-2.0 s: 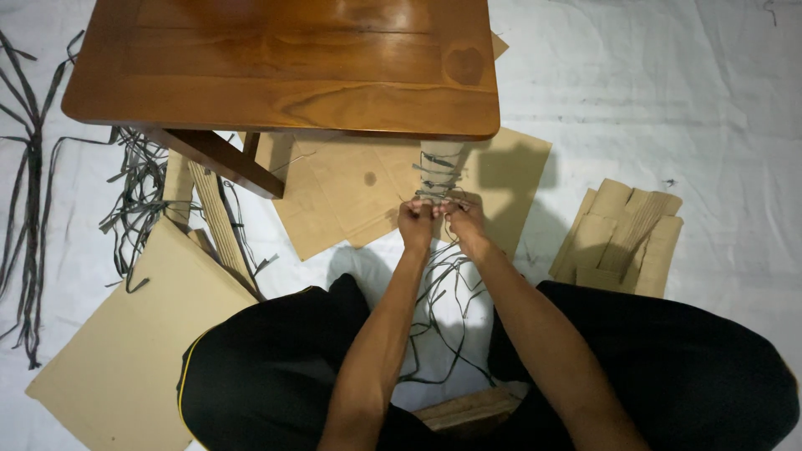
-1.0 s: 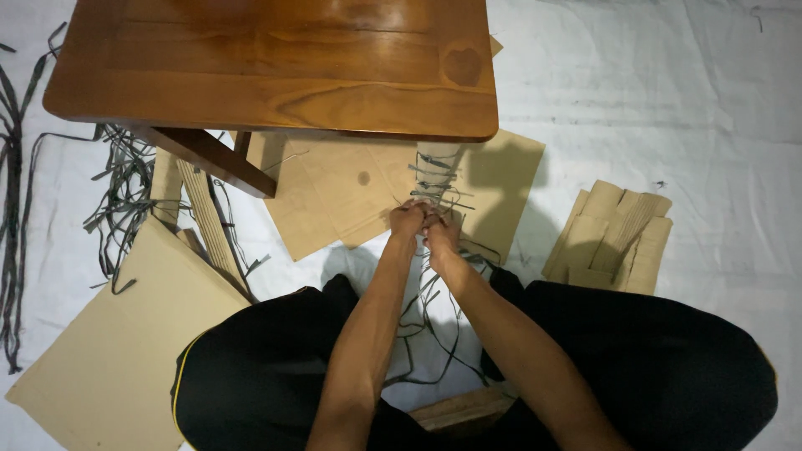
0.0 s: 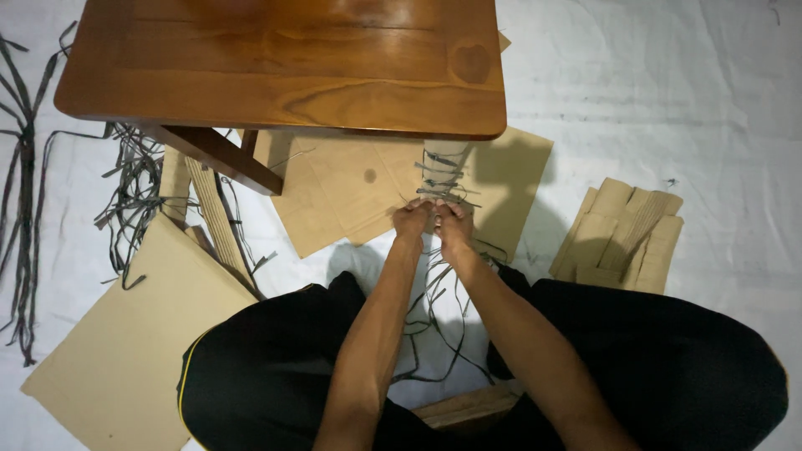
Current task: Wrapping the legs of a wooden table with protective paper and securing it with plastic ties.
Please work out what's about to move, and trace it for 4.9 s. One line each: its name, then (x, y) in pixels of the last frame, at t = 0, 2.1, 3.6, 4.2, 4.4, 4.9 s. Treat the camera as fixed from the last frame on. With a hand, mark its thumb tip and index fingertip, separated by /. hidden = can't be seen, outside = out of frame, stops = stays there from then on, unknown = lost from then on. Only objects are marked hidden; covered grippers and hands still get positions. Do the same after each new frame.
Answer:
left hand: (432, 202)/(428, 202) (539, 409)/(539, 410) (438, 232)/(444, 233) (426, 301)/(410, 295) (439, 280)/(437, 273) (446, 295)/(448, 292)
right hand: (440, 201)/(440, 209) (454, 256)/(460, 265) (481, 238)/(481, 240) (480, 247)/(476, 252) (462, 252)/(465, 250) (473, 227)/(465, 224)

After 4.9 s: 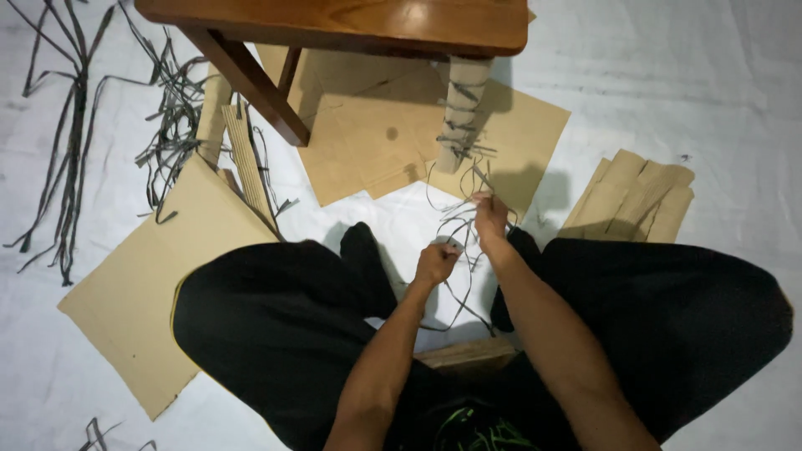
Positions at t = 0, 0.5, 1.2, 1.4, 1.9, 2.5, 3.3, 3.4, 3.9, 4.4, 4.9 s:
dark plastic tie: (466, 228) (457, 174) (458, 186) (460, 184) (447, 183) (445, 184) (444, 196) stops
left hand: (454, 256)/(457, 254) (420, 187)/(424, 182) (439, 175)/(436, 180) (440, 184)/(443, 181) (433, 179)/(433, 179) (431, 193)/(432, 195) (431, 207)/(431, 210) (434, 211)/(431, 216) (446, 213)/(448, 216) (447, 217)/(451, 217) (451, 211)/(446, 218)
right hand: (484, 194)/(476, 193) (496, 173)/(491, 172) (478, 189)/(483, 194) (477, 184)/(485, 188) (475, 183)/(487, 184) (467, 193)/(459, 189) (462, 198)/(457, 194) (460, 194)/(455, 193) (451, 195)/(450, 194) (449, 200)/(443, 198) (450, 208)/(444, 203)

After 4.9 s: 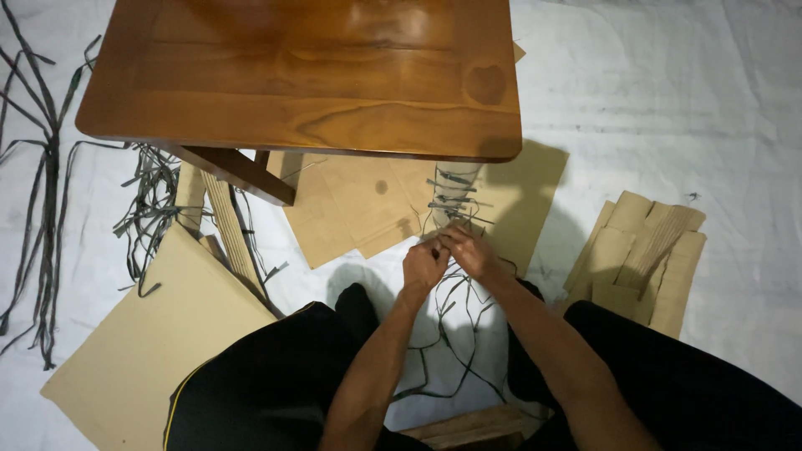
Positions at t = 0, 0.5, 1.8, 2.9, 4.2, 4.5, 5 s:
dark plastic tie: (436, 237) (437, 233) (446, 227) (443, 218) (442, 226) stops
left hand: (444, 248)/(439, 253) (433, 239)/(435, 241) (439, 234)/(436, 239) (420, 218)/(418, 217) (438, 225)/(438, 227) stops
right hand: (443, 245)/(436, 240) (441, 237)/(439, 233) (445, 234)/(444, 234) (453, 223)/(455, 233) (452, 232)/(451, 236) (451, 231)/(449, 234) (450, 226)/(449, 230)

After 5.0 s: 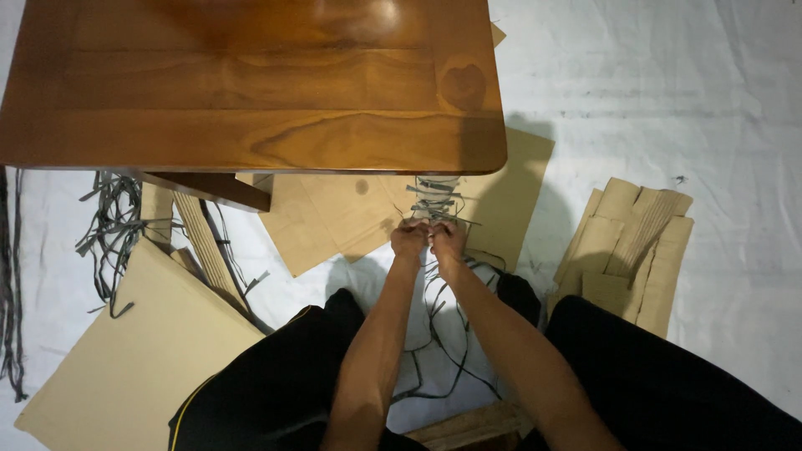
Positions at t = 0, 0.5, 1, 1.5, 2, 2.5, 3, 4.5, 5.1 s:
wooden table: (256, 88) (256, 88) (256, 88) (256, 88) (288, 81) (317, 62) (389, 99) (376, 275) (376, 275)
dark plastic tie: (429, 223) (431, 220) (433, 219) (435, 221) (432, 250) hidden hidden hidden hidden
left hand: (427, 221)/(423, 228) (426, 220)/(423, 221) (424, 221)/(419, 218) (412, 225)/(409, 226) (117, 174)/(133, 170) (72, 118)/(28, 108) (150, 177)/(138, 183) (242, 285)/(208, 249) (242, 365)/(213, 322)
right hand: (434, 223)/(434, 227) (433, 222)/(434, 226) (439, 219)/(435, 226) (461, 217)/(459, 221) (552, 118)/(514, 145) (572, 77)/(544, 99) outside/(655, 33) (487, 220)/(490, 211) (438, 271)/(448, 253)

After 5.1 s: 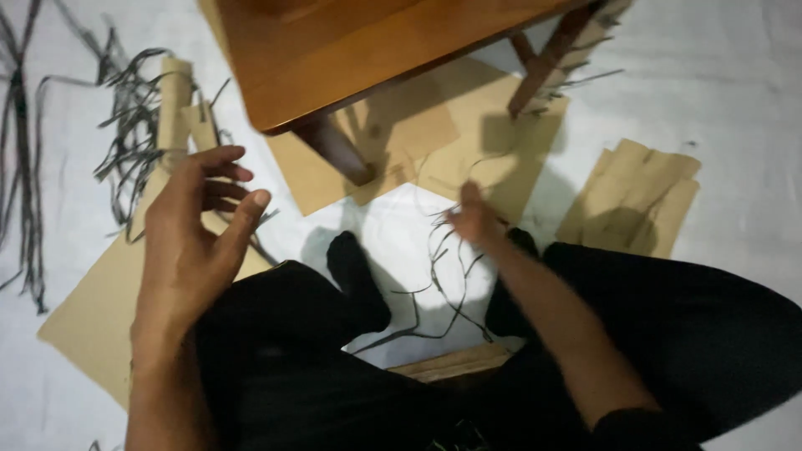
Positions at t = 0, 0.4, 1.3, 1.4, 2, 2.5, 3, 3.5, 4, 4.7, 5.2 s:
brown corrugated paper strip: hidden hidden (604, 318) (595, 315) outside (400, 223) (355, 122) (352, 89) (353, 84) (377, 104) (371, 115)
left hand: (264, 199)/(239, 156) (307, 223)/(279, 176) (336, 242)/(325, 210) (334, 245)/(323, 212) (454, 265)/(448, 183) (366, 194)/(359, 178) (348, 128)/(332, 106) (381, 97)/(338, 68) (379, 95)/(338, 66) (385, 81)/(349, 59) (377, 88)/(356, 74)
right hand: (445, 212)/(456, 194) (410, 244)/(413, 228) (605, 317)/(619, 314) (587, 322)/(594, 320) (735, 155)/(735, 161) (467, 174)/(401, 131) (387, 108)/(397, 107) (382, 81)/(393, 78) (425, 105)/(422, 81) (458, 264)/(483, 258) (460, 264)/(469, 262)

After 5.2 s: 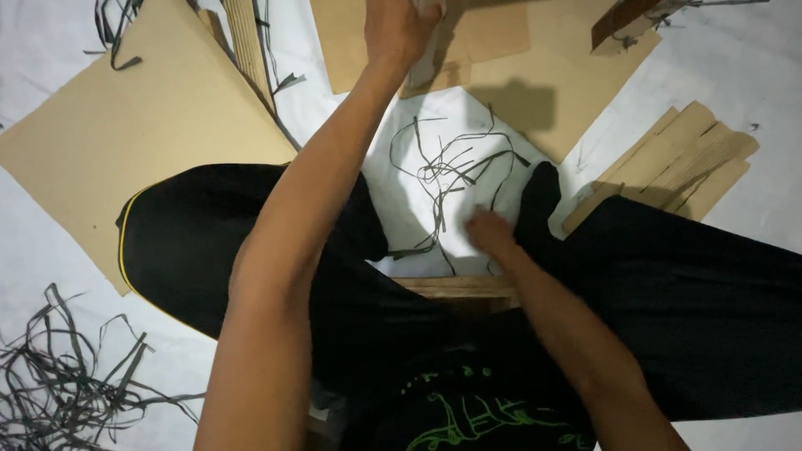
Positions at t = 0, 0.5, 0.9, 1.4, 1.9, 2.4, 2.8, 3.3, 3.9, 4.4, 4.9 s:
brown corrugated paper strip: (429, 44) (438, 38) (435, 27) outside outside outside outside outside outside outside outside
dark plastic tie: (496, 194) (478, 169) (467, 135) (484, 89) (454, 105) (427, 94) (467, 33) outside outside outside outside
left hand: (433, 7)/outside (439, 4)/outside (449, 4)/outside (407, 24)/(369, 6) (471, 94)/(456, 106) (391, 83)/(387, 102) (397, 17)/outside outside outside outside outside
right hand: (467, 227)/(476, 227) (453, 198)/(450, 193) (478, 146)/(481, 148) (497, 92)/(486, 101) (477, 99)/(468, 62) (443, 74)/(437, 46) (504, 31)/(511, 30) outside outside outside outside

